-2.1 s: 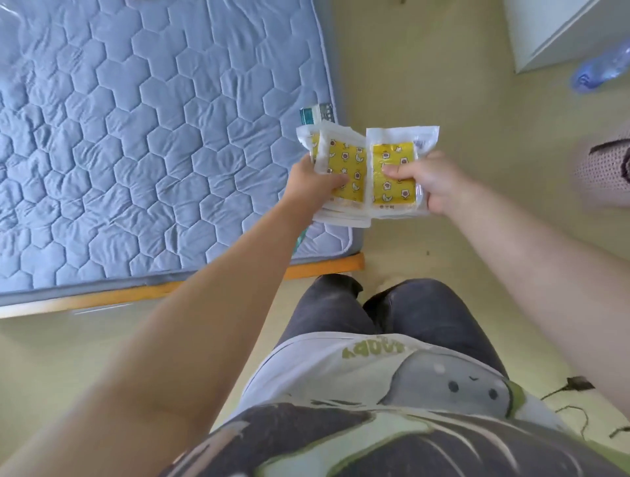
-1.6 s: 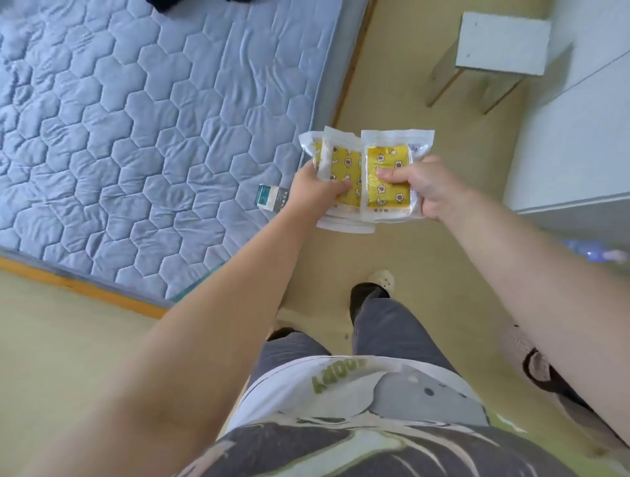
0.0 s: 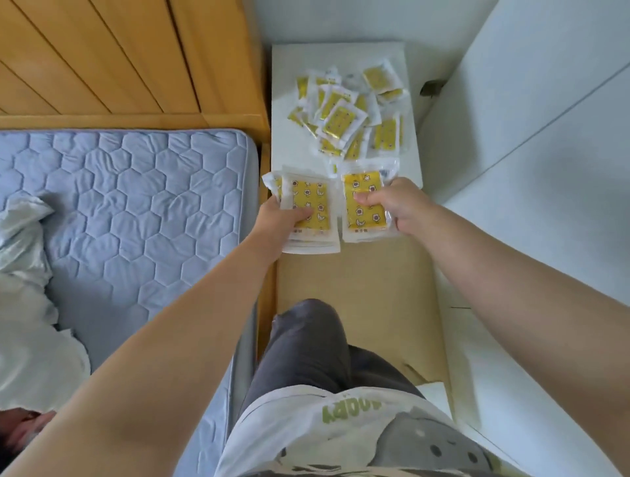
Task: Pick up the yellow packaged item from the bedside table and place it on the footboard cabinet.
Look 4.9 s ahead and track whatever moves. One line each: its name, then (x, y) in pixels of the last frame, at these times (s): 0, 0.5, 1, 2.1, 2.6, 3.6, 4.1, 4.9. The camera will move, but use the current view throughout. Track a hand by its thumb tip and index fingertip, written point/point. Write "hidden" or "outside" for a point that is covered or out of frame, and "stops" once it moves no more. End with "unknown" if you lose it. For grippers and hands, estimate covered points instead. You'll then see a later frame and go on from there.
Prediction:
stack of yellow packets: (307, 209) (320, 116) (335, 102) (337, 102) (337, 102) hidden hidden hidden
stack of yellow packets: (367, 201) (376, 109) (363, 87) (369, 50) (391, 19) hidden hidden hidden
left hand: (313, 210)/(303, 201) (323, 114)/(312, 114) (338, 103)/(316, 86) (340, 90)/(315, 73) outside unknown
right hand: (341, 196)/(359, 185) (362, 108)/(375, 110) (356, 85)/(378, 70) (355, 79)/(360, 63) outside unknown

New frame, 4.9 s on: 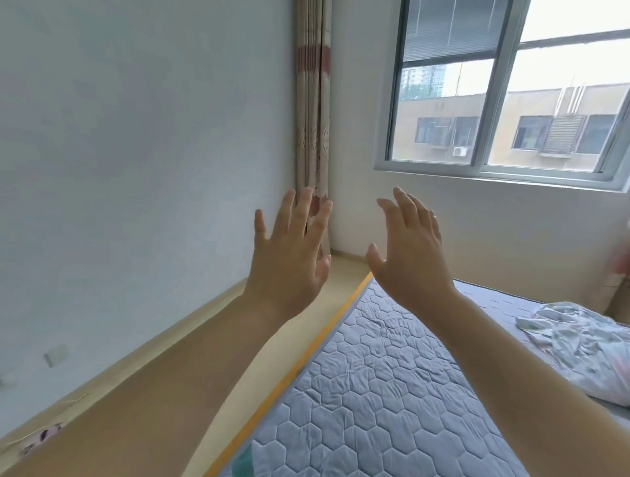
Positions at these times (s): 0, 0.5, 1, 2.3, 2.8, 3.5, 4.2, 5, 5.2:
left hand: (324, 255)/(323, 205) (237, 209)/(238, 178) (166, 185)/(167, 159) (299, 161)/(301, 148) (340, 159)/(343, 149) (401, 153)/(404, 143) (471, 162)/(479, 153) (600, 183)/(616, 173) outside
right hand: (373, 246)/(382, 205) (268, 211)/(273, 184) (181, 188)/(188, 167) (307, 162)/(312, 151) (346, 158)/(350, 149) (406, 154)/(411, 146) (475, 163)/(482, 157) (605, 178)/(620, 173) outside

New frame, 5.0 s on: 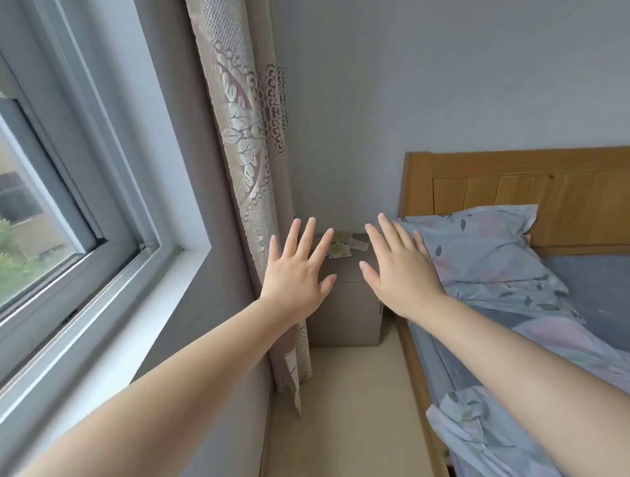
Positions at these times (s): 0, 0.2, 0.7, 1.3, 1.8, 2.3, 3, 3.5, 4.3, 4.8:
stack of yellow packets: hidden hidden hidden (339, 251) (339, 251) (344, 260) (338, 259) (339, 262) stops
stack of yellow packets: hidden hidden (358, 246) (358, 246) (358, 246) (357, 249) (360, 250) (354, 250) (342, 253) (352, 256)
left hand: (335, 275)/(329, 227) (344, 225)/(340, 190) (358, 191)/(354, 172) (340, 231)/(337, 221) (340, 250)/(336, 243) (346, 259)/(344, 253) (343, 255)/(336, 258) (337, 262)/(331, 256) (335, 265)/(328, 263) (336, 263)/(327, 262)
right hand: (361, 257)/(369, 221) (364, 215)/(372, 190) (372, 189)/(376, 177) (352, 224)/(356, 220) (354, 246)/(355, 241) (355, 250)/(360, 248) (363, 253)/(358, 245) (356, 247)/(356, 247) (346, 252)/(335, 248) (353, 258)/(353, 249)

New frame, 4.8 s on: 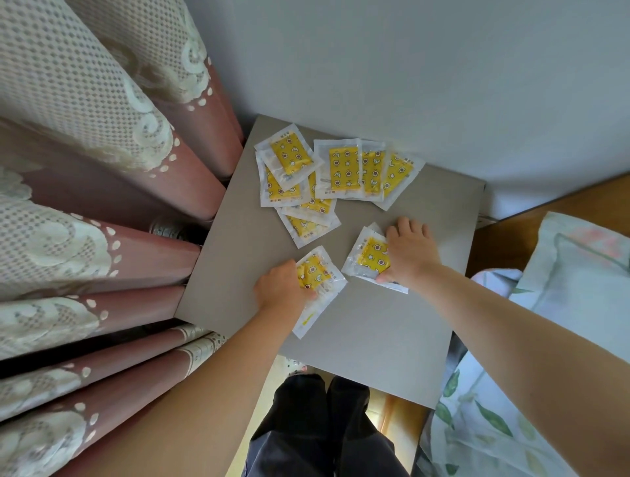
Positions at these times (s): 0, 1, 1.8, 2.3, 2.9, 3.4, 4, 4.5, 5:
stack of yellow packets: (315, 282) (317, 274) (323, 278) (330, 237) (327, 259) (329, 273) (333, 274) (322, 267) (323, 278)
stack of yellow packets: (376, 258) (387, 265) (395, 262) (422, 184) (409, 193) (437, 238) (444, 248) (397, 230) (407, 249)
left hand: (317, 290)/(293, 277) (310, 270)/(301, 272) (321, 285)/(317, 273) (327, 245)/(328, 233) (325, 262)/(326, 249) (329, 279)/(329, 268) (336, 281)/(334, 269) (323, 272)/(323, 261) (323, 284)/(322, 275)
right hand: (376, 278)/(392, 233) (405, 268)/(402, 249) (419, 267)/(407, 252) (411, 182)/(414, 183) (396, 191)/(406, 190) (428, 235)/(426, 224) (432, 246)/(433, 235) (398, 217)/(388, 205) (414, 258)/(410, 230)

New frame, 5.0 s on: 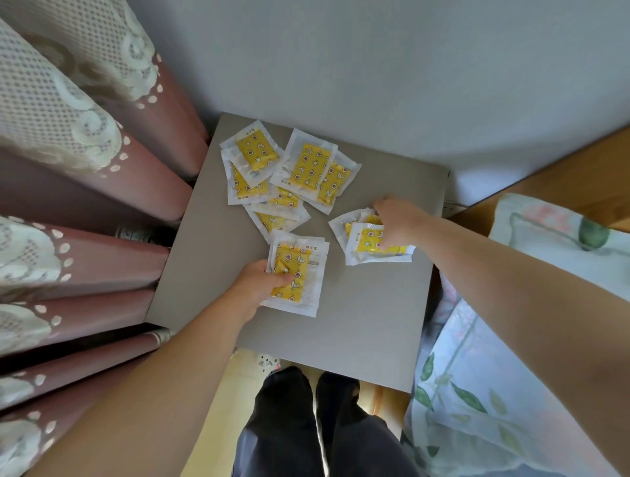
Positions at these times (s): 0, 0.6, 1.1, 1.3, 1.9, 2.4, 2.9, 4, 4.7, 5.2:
stack of yellow packets: (294, 272) (276, 305) outside outside hidden hidden hidden hidden hidden hidden
stack of yellow packets: (377, 239) (375, 322) outside outside hidden hidden hidden hidden hidden hidden
left hand: (294, 278)/(293, 269) (277, 312)/(277, 296) outside outside unknown
right hand: (383, 247)/(379, 220) (363, 323)/(361, 307) outside outside unknown

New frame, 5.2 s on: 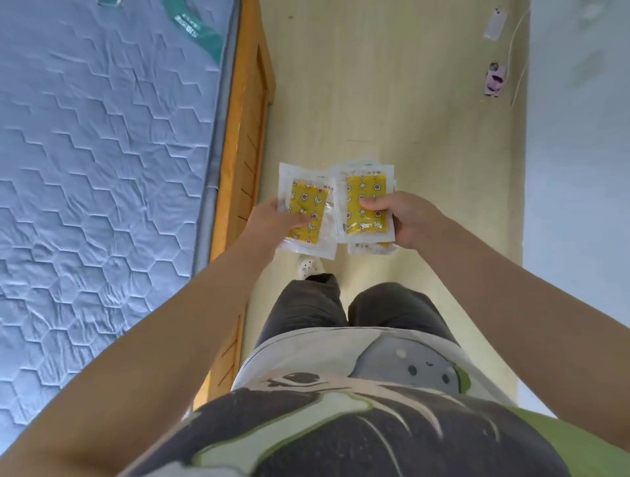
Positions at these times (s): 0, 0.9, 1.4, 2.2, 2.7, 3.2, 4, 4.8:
stack of yellow packets: (308, 210) outside outside outside outside outside outside outside
stack of yellow packets: (366, 205) outside outside outside outside outside outside outside
left hand: (312, 219)/(305, 205) outside outside outside outside outside outside outside
right hand: (356, 208)/(351, 197) outside outside outside outside outside outside outside

